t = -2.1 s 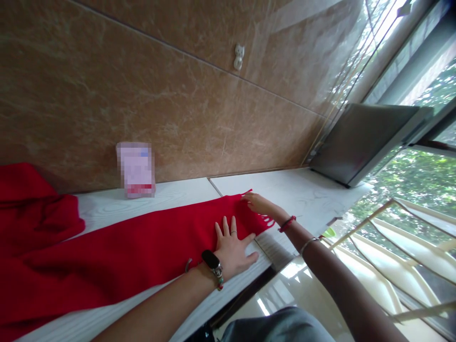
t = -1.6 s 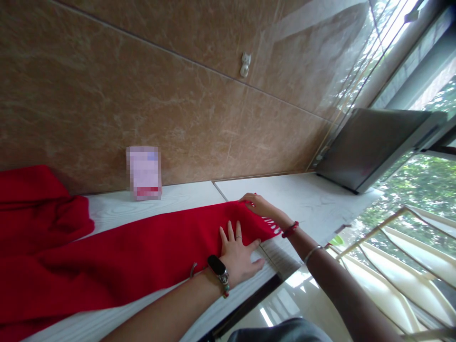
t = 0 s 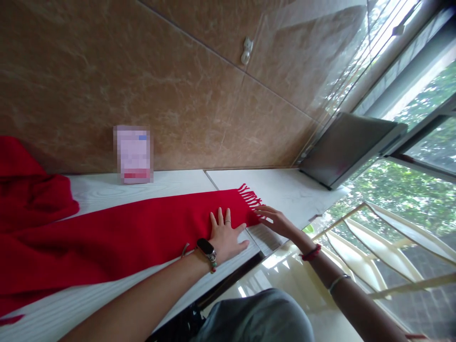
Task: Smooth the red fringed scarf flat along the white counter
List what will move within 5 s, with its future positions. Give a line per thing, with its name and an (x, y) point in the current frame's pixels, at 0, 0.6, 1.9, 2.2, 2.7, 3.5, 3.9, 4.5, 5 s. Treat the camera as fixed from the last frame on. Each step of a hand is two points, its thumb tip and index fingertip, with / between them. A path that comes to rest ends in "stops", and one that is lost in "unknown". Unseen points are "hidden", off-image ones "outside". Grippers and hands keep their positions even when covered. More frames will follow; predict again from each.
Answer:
left hand: (250, 242)/(245, 224) (232, 220)/(238, 218) (243, 232)/(244, 229) (251, 226)/(250, 226) (257, 233)/(254, 225) (256, 238)/(256, 224) stops
right hand: (259, 220)/(251, 214) (259, 222)/(248, 212) (261, 222)/(257, 225) (260, 219)/(258, 220) (262, 222)/(259, 222) (259, 212)/(249, 215) (254, 207)/(246, 211) (250, 197)/(239, 198) (236, 196)/(228, 192)

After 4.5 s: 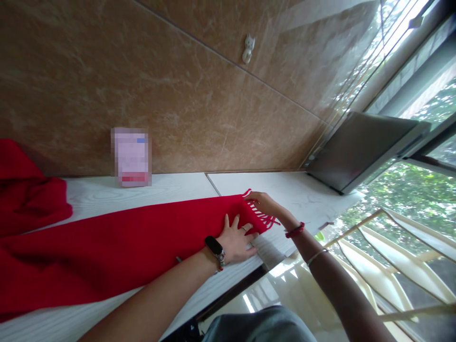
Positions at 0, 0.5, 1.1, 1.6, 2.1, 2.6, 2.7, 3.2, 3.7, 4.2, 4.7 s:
red fringed scarf: (141, 244) (140, 245) (136, 249) (134, 234) (120, 247) (112, 242) (114, 239) (122, 230) stops
left hand: (258, 249)/(258, 235) (260, 249)/(258, 235) (260, 251)/(259, 235) (193, 242)/(196, 223) (173, 239)/(171, 218) (169, 237)/(174, 220) (173, 244)/(178, 228) (148, 254)/(178, 235) (152, 251)/(162, 237) (148, 249)/(153, 241) (151, 250)/(157, 242)
right hand: (252, 202)/(241, 203) (238, 200)/(229, 197) (240, 201)/(234, 193) (240, 200)/(235, 193) (206, 233)/(199, 219) (203, 230)/(196, 215) (198, 228)/(192, 212) (192, 230)/(184, 213) (197, 236)/(194, 239) (194, 239)/(194, 237) (182, 240)/(184, 242)

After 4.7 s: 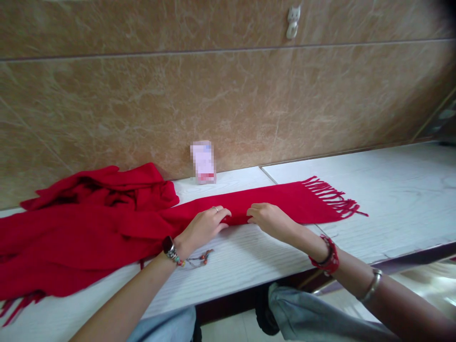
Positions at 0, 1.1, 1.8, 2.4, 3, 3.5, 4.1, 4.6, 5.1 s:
red fringed scarf: (208, 207) (207, 208) (210, 210) (213, 224) (213, 221) (214, 224) (214, 212) (211, 212) (210, 216)
left hand: (228, 224)/(230, 219) (222, 225)/(226, 228) (234, 236)/(240, 231) (232, 213)/(238, 205) (245, 219)/(257, 212) (246, 214)/(255, 208) (244, 226)/(251, 212) (248, 234)/(244, 207) (247, 234)/(236, 204)
right hand: (249, 219)/(250, 221) (249, 224)/(251, 227) (254, 234)/(252, 239) (253, 236)/(249, 238) (254, 236)/(250, 238) (255, 237)/(250, 239) (260, 233)/(255, 238) (261, 224)/(250, 217) (259, 215)/(255, 199)

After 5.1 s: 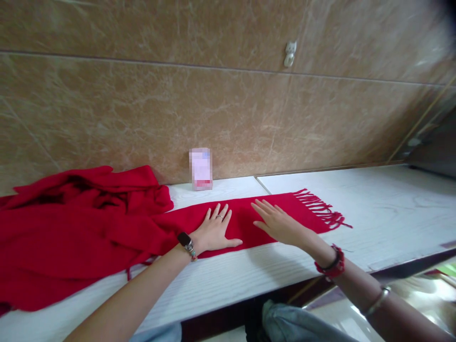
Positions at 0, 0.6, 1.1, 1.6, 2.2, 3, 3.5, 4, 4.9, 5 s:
red fringed scarf: (205, 223) (209, 223) (212, 226) (219, 225) (210, 226) (211, 227) (213, 225) (211, 227) (207, 234) (207, 232)
right hand: (254, 224)/(250, 208) (296, 209)/(289, 203) (248, 214)/(243, 203) (292, 196)/(288, 188) (280, 202)/(275, 197) (275, 227)/(264, 223) (288, 206)/(279, 200) (295, 200)/(289, 195) (239, 220)/(234, 207) (238, 220)/(234, 207)

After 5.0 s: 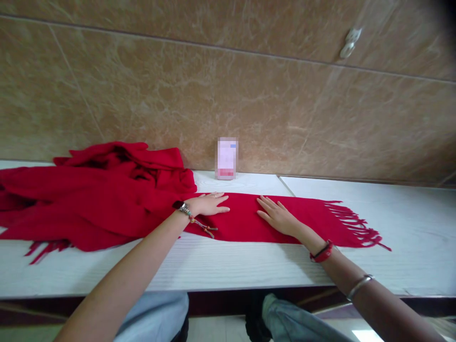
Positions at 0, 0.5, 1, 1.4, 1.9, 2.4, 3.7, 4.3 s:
red fringed scarf: (227, 219) (226, 213) (227, 214) (228, 212) (225, 213) (226, 214) (223, 212) (217, 205)
left hand: (229, 210)/(227, 197) (221, 210)/(225, 198) (221, 229)/(223, 205) (232, 223)/(227, 197) (216, 206)/(213, 194) (205, 201)/(208, 200) (185, 229)/(208, 209) (171, 219)/(185, 198)
right hand: (259, 213)/(255, 199) (266, 209)/(260, 197) (255, 217)/(247, 202) (259, 215)/(252, 201) (258, 215)/(252, 201) (258, 215)/(252, 202) (255, 215)/(249, 199) (227, 215)/(209, 207)

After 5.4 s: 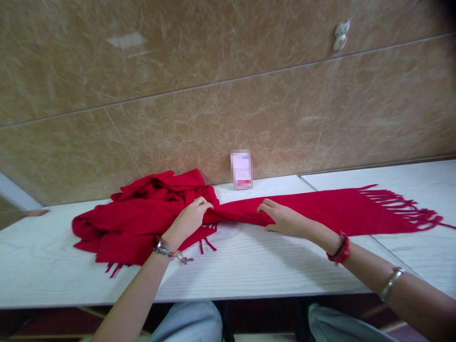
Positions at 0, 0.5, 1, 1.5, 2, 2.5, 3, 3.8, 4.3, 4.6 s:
red fringed scarf: (244, 212) (247, 213) (254, 217) (256, 212) (255, 208) (256, 219) (258, 220) (260, 218) (260, 217) (265, 211)
left hand: (201, 211)/(214, 209) (198, 215)/(210, 215) (213, 234)/(222, 218) (252, 229)/(265, 224) (258, 224)/(263, 226) (274, 215)/(275, 205) (268, 211)/(272, 205) (285, 201)/(287, 195) (286, 193)/(284, 194) (292, 182)/(290, 180)
right hand: (267, 225)/(258, 214) (280, 223)/(272, 221) (309, 231)/(301, 230) (312, 224)/(309, 227) (308, 226)/(302, 222) (303, 235)/(302, 239) (302, 236)/(301, 240) (314, 231)/(307, 229) (311, 227)/(311, 232) (322, 219)/(318, 223)

